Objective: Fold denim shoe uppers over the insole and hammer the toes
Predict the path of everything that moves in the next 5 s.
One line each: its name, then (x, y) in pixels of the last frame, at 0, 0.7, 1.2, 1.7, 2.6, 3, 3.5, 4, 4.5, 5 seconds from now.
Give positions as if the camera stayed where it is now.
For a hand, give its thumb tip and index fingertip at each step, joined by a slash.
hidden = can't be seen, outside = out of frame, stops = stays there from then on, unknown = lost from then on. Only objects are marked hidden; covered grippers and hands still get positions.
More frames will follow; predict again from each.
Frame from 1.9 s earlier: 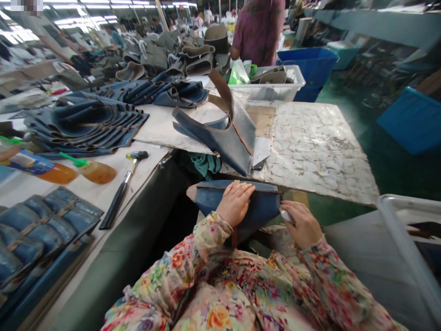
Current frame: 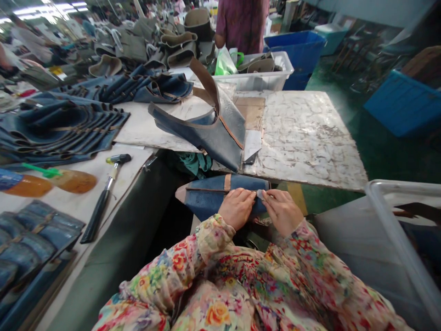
small gray scraper tool: (261, 194) (232, 192) (232, 196) (230, 196) (227, 188) (220, 192) (204, 191) (189, 190) (224, 192) (238, 194)
left hand: (254, 202)/(256, 194) (221, 205)/(224, 192) (219, 213)/(223, 199) (223, 201)/(224, 195) (224, 203)/(226, 196) (212, 204)/(215, 194) (197, 202)/(199, 193) (189, 201)/(187, 191) (193, 201)/(194, 191) (228, 204)/(232, 193)
right hand: (265, 202)/(258, 193) (235, 199)/(230, 192) (236, 201)/(230, 195) (234, 200)/(229, 196) (231, 194)/(226, 189) (226, 197)/(218, 195) (205, 198)/(200, 198) (191, 195)/(188, 196) (227, 195)/(220, 195) (243, 200)/(235, 198)

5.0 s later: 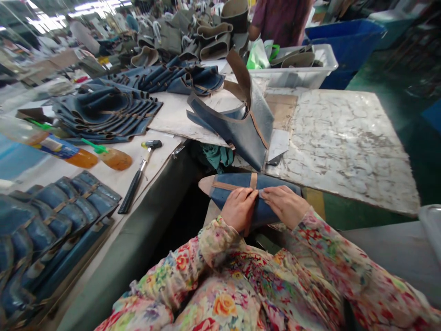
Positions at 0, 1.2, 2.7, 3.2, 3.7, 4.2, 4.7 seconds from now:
hammer with black grip: (139, 174) (139, 174) (183, 177) (233, 209) (227, 202) (245, 211) (286, 210)
small gray scraper tool: (263, 194) (260, 193) (292, 211) (294, 213) (293, 210) (293, 214) (294, 216)
left hand: (252, 202)/(257, 192) (250, 202)/(255, 193) (174, 204)/(176, 205) (214, 229)/(214, 229) (208, 230)/(211, 226) (223, 231)/(224, 230) (253, 227)/(250, 225)
right hand: (269, 201)/(259, 197) (265, 201)/(258, 194) (299, 224)/(292, 210) (297, 223)/(290, 209) (298, 223)/(291, 208) (298, 226)/(291, 211) (299, 229)/(291, 214)

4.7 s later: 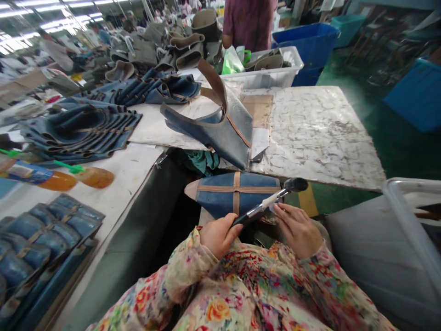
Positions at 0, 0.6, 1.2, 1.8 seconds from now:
hammer with black grip: (265, 204) (205, 212) (120, 183) (113, 193)
blue denim upper with tan seams: (237, 196) (236, 203) (236, 204) (232, 204)
small gray scraper tool: (274, 209) (275, 211) (286, 195) (277, 186)
left hand: (237, 225)/(236, 224) (188, 240)/(191, 242) (122, 204)/(121, 199) (164, 207)/(165, 199)
right hand: (280, 220)/(272, 207) (279, 224)/(272, 209) (283, 204)/(282, 188) (272, 191)/(271, 182)

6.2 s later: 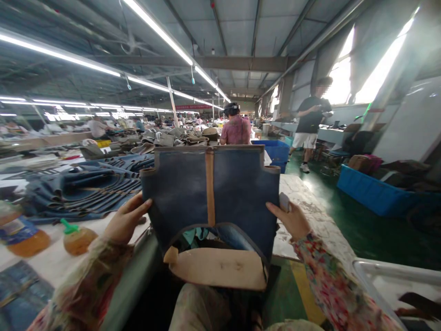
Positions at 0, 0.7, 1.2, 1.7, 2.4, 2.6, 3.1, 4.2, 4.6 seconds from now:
blue denim upper with tan seams: (211, 191) (190, 215) (186, 217) (226, 280) (223, 276) (223, 276) (222, 273) stops
small gray scraper tool: (284, 202) (246, 213) (237, 209) (293, 270) (274, 298) (274, 296) (275, 299) (262, 264) (247, 264)
right hand: (267, 204)/(267, 204) (235, 219)/(238, 221) (226, 215)/(233, 219) (289, 272)/(288, 269) (274, 300)/(264, 284) (273, 299)/(264, 283) (272, 299)/(264, 283) (266, 274)/(259, 262) (250, 273)/(244, 265)

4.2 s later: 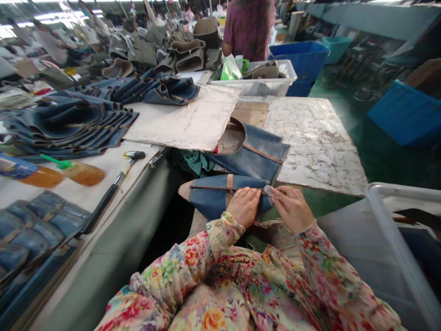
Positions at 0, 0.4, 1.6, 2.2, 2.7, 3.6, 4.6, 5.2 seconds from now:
small gray scraper tool: (269, 191) (253, 191) (232, 193) (230, 191) (230, 191) (225, 190) hidden (225, 190)
left hand: (257, 202)/(260, 192) (245, 199)/(248, 191) (225, 197)/(225, 193) (224, 201)/(227, 194) (223, 200)/(227, 193) (215, 200)/(219, 191) (191, 198)/(187, 189) (192, 199)/(196, 190)
right hand: (272, 199)/(266, 189) (256, 198)/(250, 192) (237, 196)/(230, 193) (234, 195)/(229, 192) (234, 196)/(229, 190) (229, 195)/(223, 192) (194, 192)/(189, 193) (231, 193)/(228, 196)

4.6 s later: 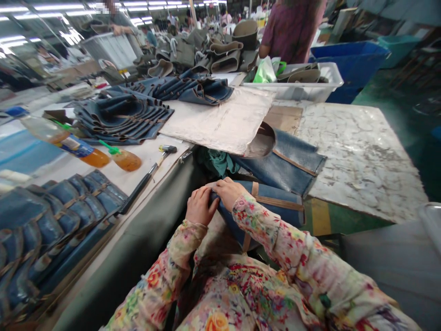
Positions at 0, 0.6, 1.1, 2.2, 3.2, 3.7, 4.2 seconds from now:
hammer with black grip: (148, 176) (148, 176) (154, 166) (236, 203) (237, 204) (222, 215) (228, 205)
small gray scraper tool: hidden (254, 198) (243, 197) (270, 213) (274, 215) stops
left hand: (217, 199)/(214, 190) (218, 200)/(223, 192) (152, 180)/(146, 176) (225, 224)/(227, 228) (223, 225)/(227, 230) (214, 229)/(215, 236) (218, 227)/(221, 230)
right hand: (221, 194)/(216, 194) (260, 203)/(256, 205) (249, 204)/(241, 198) (275, 222)/(268, 211) (280, 226)/(272, 214) stops

